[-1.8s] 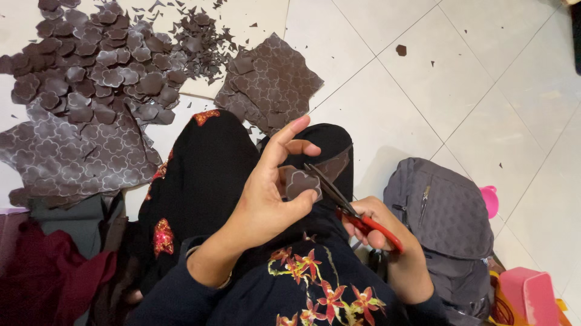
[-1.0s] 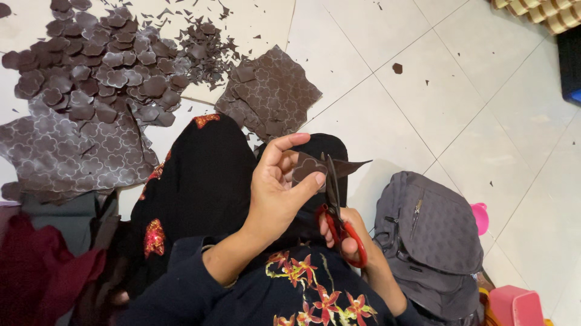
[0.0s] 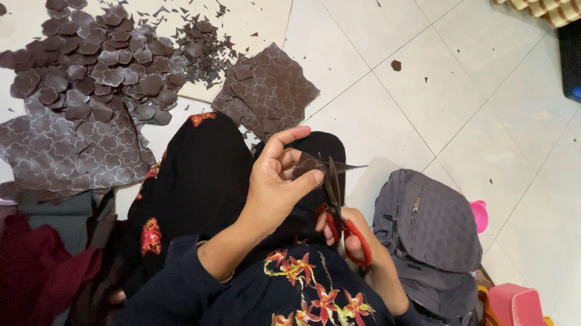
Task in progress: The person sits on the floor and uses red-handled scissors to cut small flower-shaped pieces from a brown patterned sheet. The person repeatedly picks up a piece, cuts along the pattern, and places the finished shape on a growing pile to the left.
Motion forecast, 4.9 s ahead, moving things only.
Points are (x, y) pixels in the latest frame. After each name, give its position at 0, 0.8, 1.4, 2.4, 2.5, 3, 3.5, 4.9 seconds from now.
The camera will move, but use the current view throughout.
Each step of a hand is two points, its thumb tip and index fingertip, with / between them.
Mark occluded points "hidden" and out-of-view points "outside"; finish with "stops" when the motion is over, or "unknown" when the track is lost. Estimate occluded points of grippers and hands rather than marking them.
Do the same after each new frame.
red-handled scissors: (340, 217) (354, 227) (357, 232) (349, 226) (349, 225) (353, 227) (356, 229) (349, 210)
brown flower-patterned fabric piece: (309, 168) (310, 159) (317, 172) (321, 183) (320, 184) (320, 185) (320, 185) (320, 174)
left hand: (320, 175)/(308, 131) (318, 166)/(304, 129) (325, 180)/(314, 137) (331, 193)/(324, 144) (331, 195)/(323, 144) (329, 194)/(320, 137) (327, 195)/(319, 138) (324, 183)/(322, 179)
right hand: (358, 242)/(320, 229) (382, 242)/(346, 233) (390, 246)/(348, 244) (377, 255)/(334, 245) (377, 255)/(336, 244) (378, 249)/(342, 236) (379, 244)/(344, 232) (364, 239)/(324, 214)

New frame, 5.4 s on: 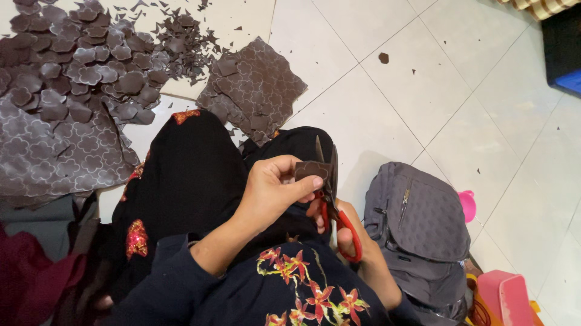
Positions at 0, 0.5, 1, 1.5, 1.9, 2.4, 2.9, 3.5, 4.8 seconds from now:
red-handled scissors: (332, 205) (334, 207) (337, 209) (341, 211) (343, 213) (341, 211) (335, 208) (335, 195) (331, 212)
brown flower-patterned fabric piece: (311, 173) (311, 175) (313, 177) (311, 177) (308, 177) (304, 172) (305, 172) (301, 165) (306, 179)
left hand: (317, 180)/(314, 179) (319, 182)/(313, 184) (321, 184)/(316, 185) (318, 183)/(315, 186) (315, 184)/(309, 189) (313, 180)/(306, 184) (315, 177)/(308, 185) (304, 172)/(301, 164) (312, 187)/(307, 180)
right hand: (353, 235)/(313, 216) (347, 222)/(322, 223) (373, 238)/(323, 220) (370, 234)/(326, 214) (369, 239)/(331, 220) (365, 234)/(325, 224) (362, 226)/(331, 228) (345, 224)/(313, 199) (353, 240)/(308, 207)

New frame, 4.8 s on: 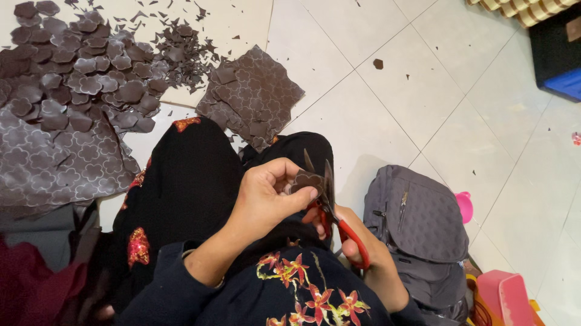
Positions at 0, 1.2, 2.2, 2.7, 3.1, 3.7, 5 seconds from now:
red-handled scissors: (332, 216) (334, 218) (333, 220) (332, 218) (333, 220) (330, 220) (321, 165)
brown flower-patterned fabric piece: (307, 184) (308, 187) (303, 188) (302, 186) (301, 186) (297, 185) (273, 129)
left hand: (312, 191)/(307, 185) (315, 190)/(305, 187) (309, 188)/(298, 187) (309, 187)/(299, 185) (307, 187)/(297, 185) (306, 185)/(299, 180) (271, 116)/(277, 111)
right hand: (355, 243)/(309, 211) (367, 240)/(318, 213) (359, 244)/(319, 214) (361, 245)/(315, 217) (361, 244)/(316, 231) (352, 247)/(312, 223) (315, 168)/(309, 173)

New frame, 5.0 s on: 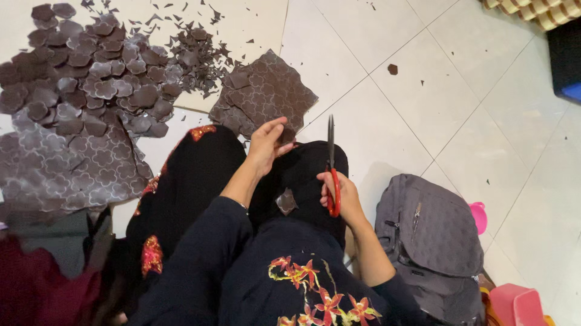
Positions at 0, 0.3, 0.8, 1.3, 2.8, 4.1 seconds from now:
red-handled scissors: (332, 172) (310, 178) (312, 175) (307, 176) (314, 185) (308, 180)
brown flower-patterned fabric piece: (285, 135) (285, 141) (288, 145) (289, 146) (280, 135) (293, 145)
left hand: (283, 122)/(289, 116) (291, 133)/(288, 122) (294, 136)/(297, 126) (296, 141)/(295, 127) (285, 133)/(283, 117) (298, 146)/(294, 122)
right hand: (326, 175)/(319, 179) (304, 180)/(303, 188) (307, 179)/(302, 182) (307, 180)/(298, 188) (307, 194)/(307, 197) (311, 184)/(297, 191)

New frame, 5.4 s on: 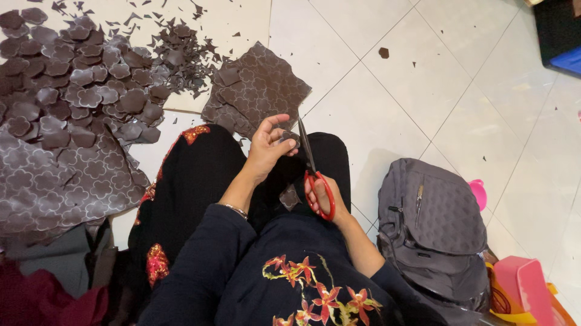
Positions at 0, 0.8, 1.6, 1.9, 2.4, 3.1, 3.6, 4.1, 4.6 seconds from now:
red-handled scissors: (313, 172) (316, 176) (319, 176) (320, 176) (337, 167) (318, 188) (318, 190) stops
small angular brown fabric piece: (290, 197) (290, 197) hidden hidden (306, 177) (287, 161) stops
left hand: (295, 140)/(289, 115) (281, 123)/(284, 110) (295, 184)/(288, 168) (296, 181)/(294, 172) (316, 180)/(313, 179) (295, 160)/(297, 159) (299, 164)/(298, 165) stops
right hand: (317, 177)/(307, 189) (314, 183)/(307, 192) (319, 180)/(311, 191) (319, 183)/(311, 191) (319, 181)/(319, 184) (314, 202)/(313, 198) (314, 204)/(311, 202) (318, 203)/(311, 208) (323, 206)/(316, 212)

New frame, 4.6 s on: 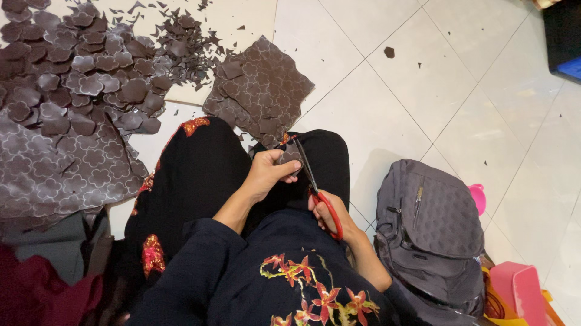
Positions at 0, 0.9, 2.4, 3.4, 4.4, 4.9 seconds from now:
left hand: (298, 163)/(296, 164) (294, 160)/(297, 153) (297, 163)/(297, 168) (298, 163)/(297, 164) (292, 154)/(292, 152) (291, 156)/(291, 146)

